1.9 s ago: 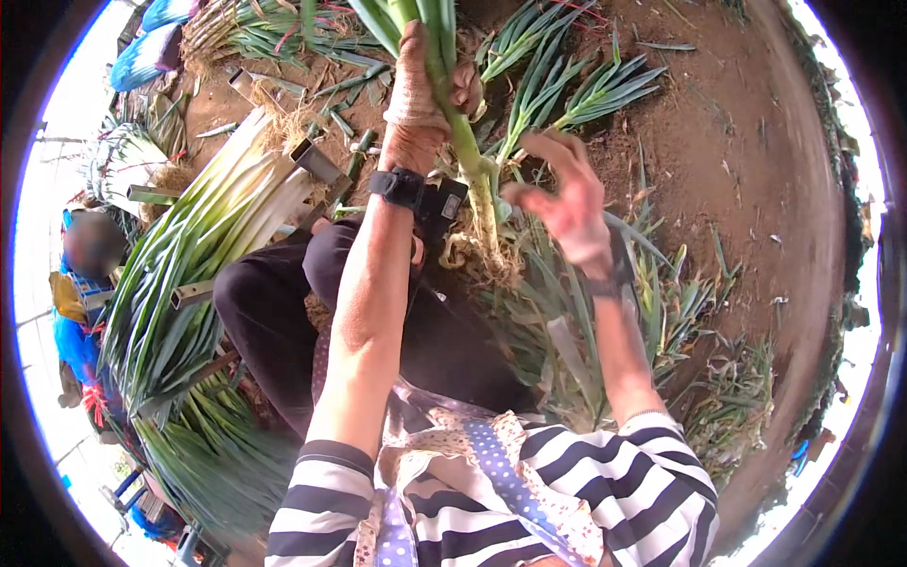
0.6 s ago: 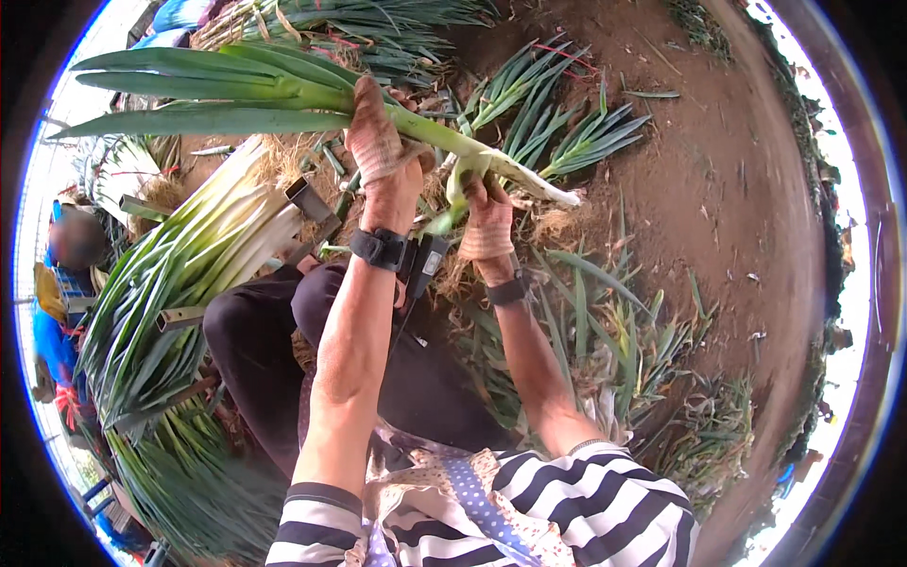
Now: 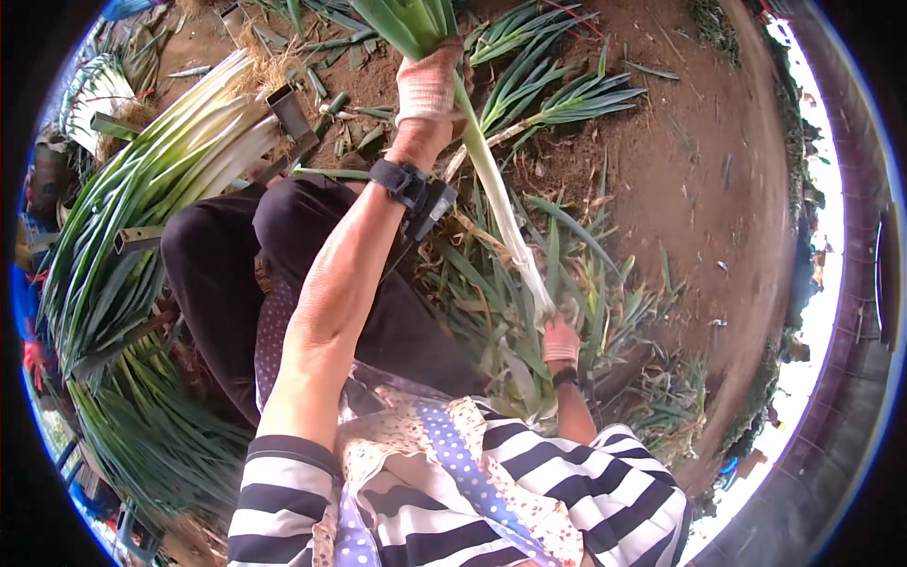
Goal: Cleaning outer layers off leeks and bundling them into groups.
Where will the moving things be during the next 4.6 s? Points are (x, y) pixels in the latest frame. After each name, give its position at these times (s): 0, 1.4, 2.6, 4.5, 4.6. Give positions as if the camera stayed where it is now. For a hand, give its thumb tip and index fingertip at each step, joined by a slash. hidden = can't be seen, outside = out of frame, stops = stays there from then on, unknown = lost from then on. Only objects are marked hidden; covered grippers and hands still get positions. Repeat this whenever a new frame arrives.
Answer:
thick leek with long green leaves: (448, 68) (411, 43) (435, 28) (374, 25) (363, 15)
left hand: (457, 37)/(451, 41) outside/(414, 3) (445, 4)/(439, 1) outside outside
right hand: (547, 319)/(551, 320) (530, 222)/(534, 228) (487, 298)/(488, 286) (570, 304)/(574, 294) (566, 287)/(571, 276)

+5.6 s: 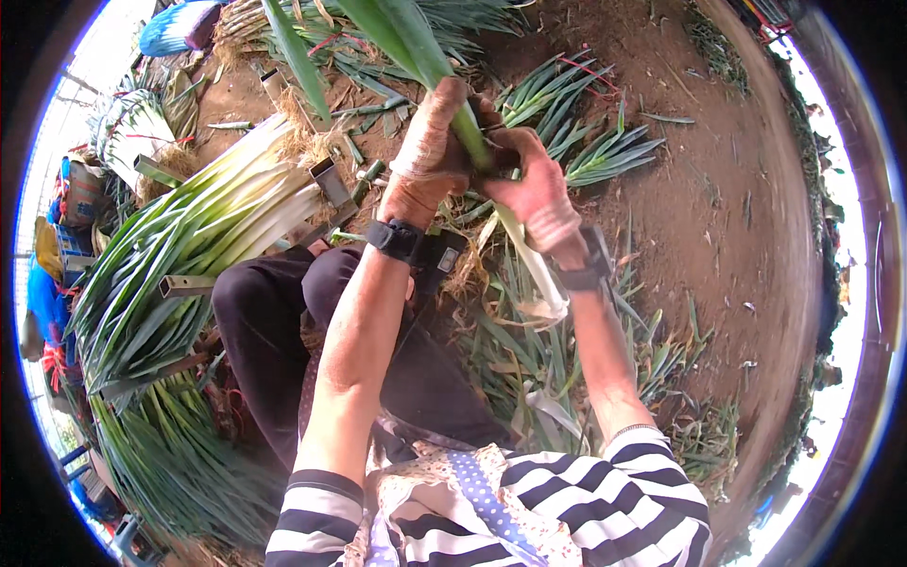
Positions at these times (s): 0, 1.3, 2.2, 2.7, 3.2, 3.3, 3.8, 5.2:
thick leek with long green leaves: (459, 116) (384, 128) (361, 120) (392, 135) (419, 137) (392, 139) (430, 141) (428, 116)
left hand: (451, 82)/(470, 94) (339, 68)/(351, 77) (357, 70)/(358, 81) (371, 73)/(386, 74) (361, 61)/(386, 56) (358, 74)/(380, 66) (387, 67)/(423, 68) (414, 86)/(447, 105)
right hand: (483, 185)/(498, 144) (532, 317)/(555, 288) (600, 418)/(608, 395) (530, 323)/(539, 304) (575, 397)/(582, 375) (590, 350)/(605, 323) (561, 324)/(550, 321) (538, 334)/(541, 324)

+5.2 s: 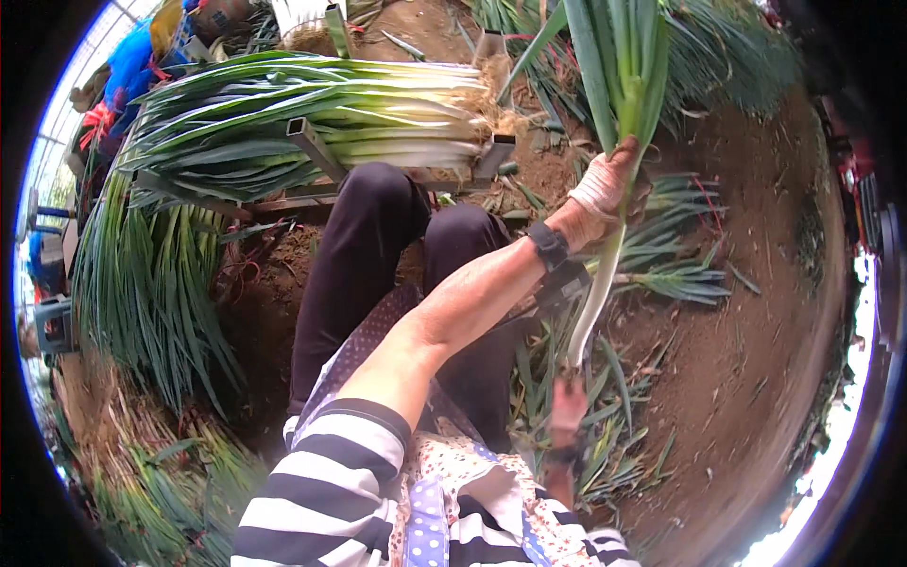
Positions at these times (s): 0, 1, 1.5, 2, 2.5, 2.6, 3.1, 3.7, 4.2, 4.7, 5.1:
thick leek with long green leaves: (628, 163) (270, 58) (296, 137) (307, 138) (314, 136) (305, 141) (312, 122) (316, 134) (302, 150) (313, 159) (304, 152)
left hand: (636, 136)/(643, 165) (184, 48)/(208, 44) (268, 122)/(250, 142) (286, 144)/(279, 139) (320, 169)/(292, 155) (312, 174)/(301, 158) (311, 143)/(311, 136) (317, 156)/(317, 159) (306, 171)/(312, 154) (303, 150)/(293, 147) (220, 125)/(214, 133)
right hand: (563, 383)/(568, 377) (494, 121)/(492, 94) (479, 139)/(481, 139) (487, 145)/(489, 144) (484, 151)/(488, 145) (469, 144)/(473, 139) (470, 149)/(479, 141) (481, 149)/(486, 151) (475, 153)/(477, 154) stops

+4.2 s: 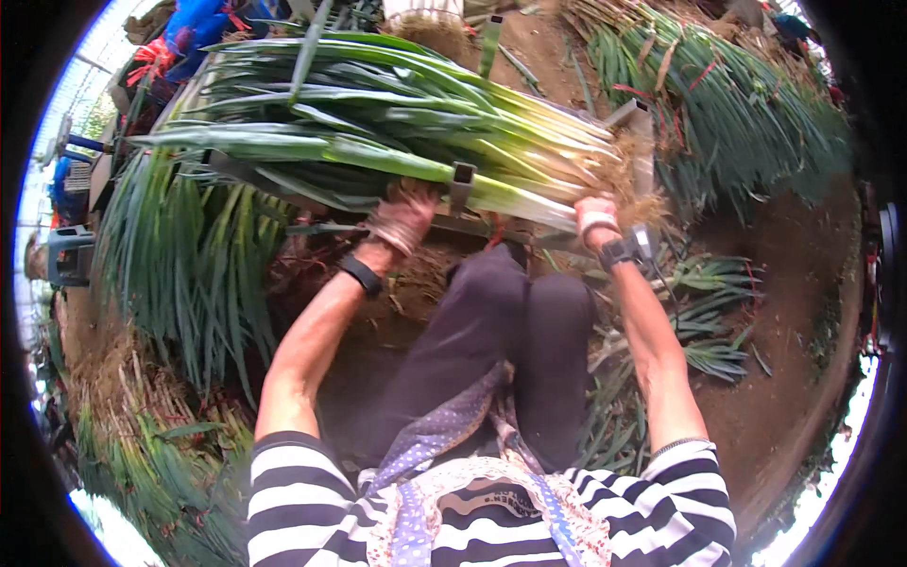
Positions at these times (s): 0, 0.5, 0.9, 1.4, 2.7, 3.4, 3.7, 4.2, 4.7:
thick leek with long green leaves: (418, 169) (426, 181) (419, 171) (398, 177) (424, 183) stops
left hand: (423, 197)/(434, 181) (429, 176)/(417, 169) (327, 115)/(315, 120) (256, 97)/(239, 119) (465, 127)/(472, 99) (435, 162)/(444, 146) (441, 149)/(443, 143) (451, 153)/(448, 142) (411, 124)/(393, 102)
right hand: (585, 216)/(585, 216) (588, 219)/(590, 219) (587, 220)/(590, 220) (580, 219)/(581, 218) (579, 219)/(580, 219) (574, 219)/(575, 220) (573, 224)/(578, 211) (567, 198)/(573, 204) (573, 204)/(574, 199)

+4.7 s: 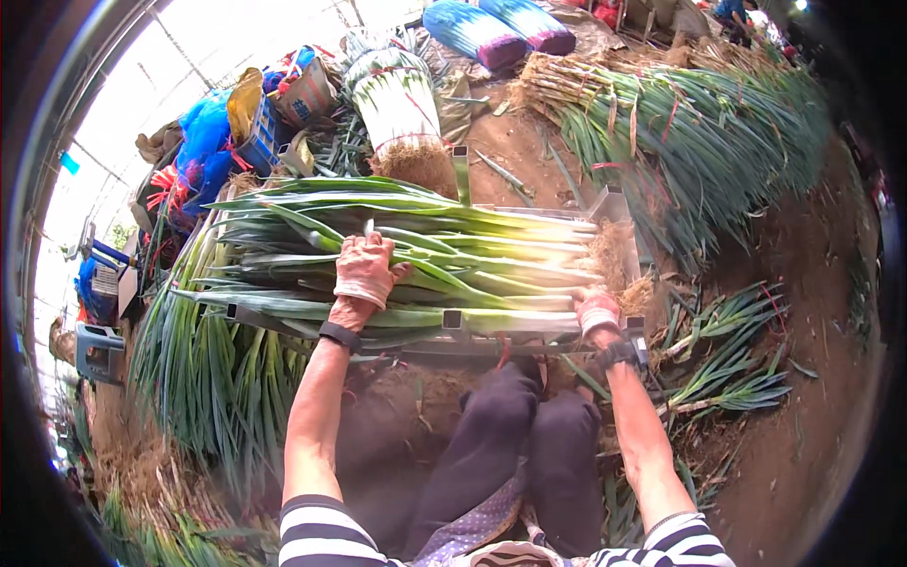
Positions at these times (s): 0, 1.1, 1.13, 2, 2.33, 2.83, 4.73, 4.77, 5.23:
slender leek with green leaves: (697, 380) (697, 380) (697, 380) (697, 380) (697, 380) (689, 389) (761, 359) (757, 371) (726, 375)
left hand: (401, 269)/(381, 251) (380, 281)/(360, 262) (380, 277)/(356, 260) (410, 285)/(406, 274) (362, 268)/(362, 254) (672, 353)/(674, 351) (729, 341)/(724, 342) (735, 340)/(730, 343) (744, 349)/(738, 346)
right hand: (569, 301)/(570, 296) (566, 301)/(568, 296) (566, 301)/(568, 295) (569, 298)/(570, 297) (579, 332)/(579, 313) (634, 418)/(634, 424) (708, 446)/(715, 443) (700, 452)/(708, 449) (704, 426)/(713, 413)

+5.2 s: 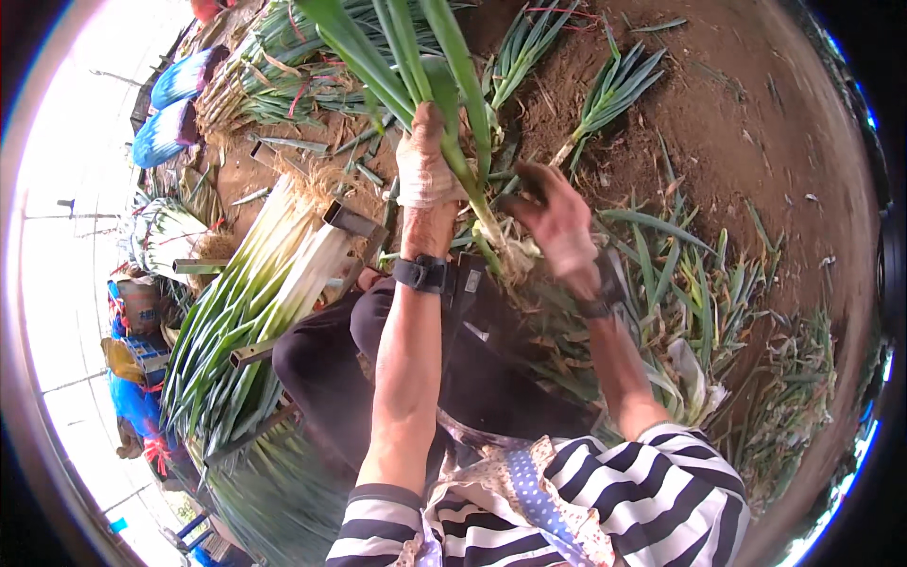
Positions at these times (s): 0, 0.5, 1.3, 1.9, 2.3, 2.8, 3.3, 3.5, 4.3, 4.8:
slender leek with green leaves: (446, 142) (404, 143) (435, 121) (452, 159) (424, 161) (405, 168) (387, 157) (410, 153) (432, 158) (381, 295)
left hand: (418, 106)/(438, 102) (344, 108)/(386, 105) (439, 99)/(442, 99) (390, 102)/(412, 110) (357, 119)/(378, 126) (367, 123)/(380, 139) (347, 117)/(368, 140) (353, 119)/(380, 141) (361, 120)/(404, 144) (269, 291)/(352, 285)
right hand: (504, 200)/(515, 172) (628, 328)/(637, 326) (525, 270)/(529, 270) (633, 396)/(632, 387) (603, 301)/(606, 277) (586, 332)/(579, 327) (684, 414)/(689, 395) (662, 368)/(696, 327) (696, 411)/(719, 385) (634, 369)/(630, 363)

